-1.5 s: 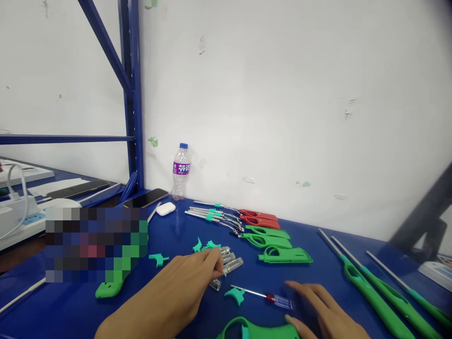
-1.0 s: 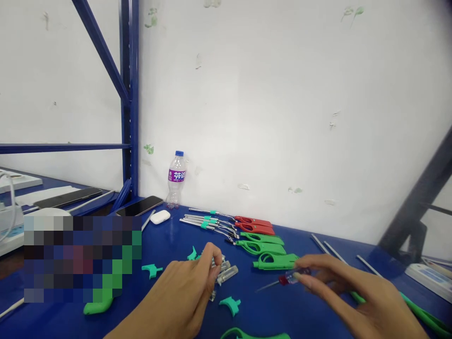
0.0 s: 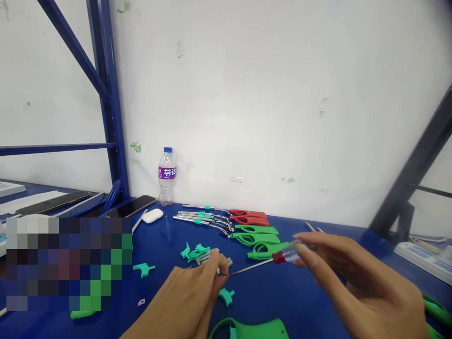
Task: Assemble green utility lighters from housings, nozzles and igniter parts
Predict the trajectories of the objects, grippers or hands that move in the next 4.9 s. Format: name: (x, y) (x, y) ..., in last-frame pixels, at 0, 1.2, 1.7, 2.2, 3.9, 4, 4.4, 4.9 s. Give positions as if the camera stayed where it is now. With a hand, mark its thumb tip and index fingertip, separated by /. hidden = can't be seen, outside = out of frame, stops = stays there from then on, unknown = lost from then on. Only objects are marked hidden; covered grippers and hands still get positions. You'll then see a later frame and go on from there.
screwdriver with clear and red handle: (278, 257) hidden hidden (304, 295) (271, 278) (268, 275) (264, 280) (263, 277)
green utility lighter with metal nozzle: (246, 331) (246, 331) (246, 331) outside hidden (247, 320) (236, 314) (233, 313)
left hand: (216, 282)/(228, 277) (215, 287)/(223, 287) (220, 302)/(231, 303) (263, 330)/(276, 319) unknown

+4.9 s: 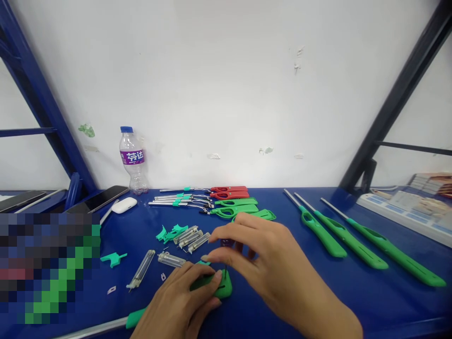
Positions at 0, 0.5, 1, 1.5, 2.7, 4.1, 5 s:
screwdriver with clear and red handle: (227, 247) (228, 255) (226, 263) (229, 254) (224, 260) (233, 250) (235, 250)
right hand: (209, 250)/(205, 247) (224, 229)/(220, 255) (223, 240)/(207, 247) (214, 241)/(223, 234) (221, 236)/(210, 249) (216, 255)/(220, 248) (223, 239)/(218, 235)

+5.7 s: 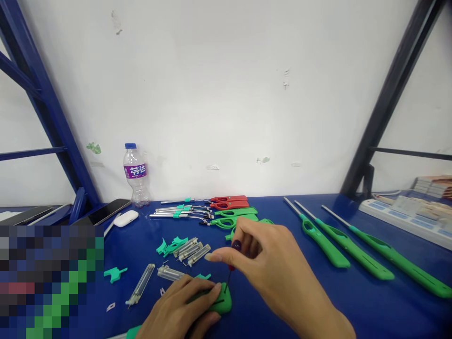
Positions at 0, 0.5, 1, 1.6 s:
screwdriver with clear and red handle: (232, 265) (227, 270) (227, 274) (230, 270)
right hand: (208, 248)/(240, 259) (218, 238)/(215, 271) (211, 255)/(238, 266) (215, 248)/(230, 260)

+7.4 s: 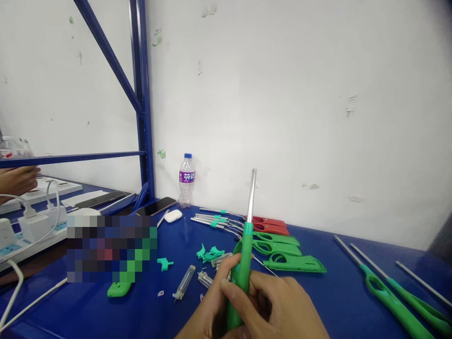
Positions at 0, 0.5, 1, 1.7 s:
left hand: (251, 308)/(247, 256) (252, 328)/(252, 254) (244, 314)/(253, 258) (242, 321)/(248, 263)

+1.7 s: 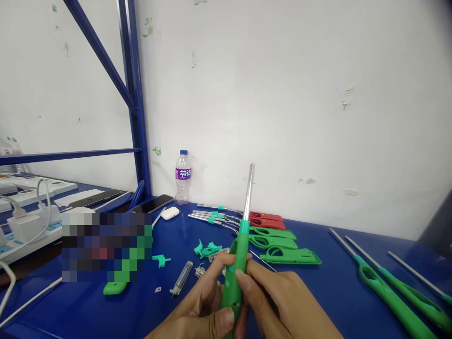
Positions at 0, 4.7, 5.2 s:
green utility lighter with metal nozzle: (240, 254) (355, 273) (355, 273)
green lighter housing half: (292, 256) hidden (277, 305)
green lighter housing half: (275, 243) (293, 271) (309, 337)
right hand: (234, 272)/(224, 279) (300, 270)/(318, 288) (314, 328)/outside

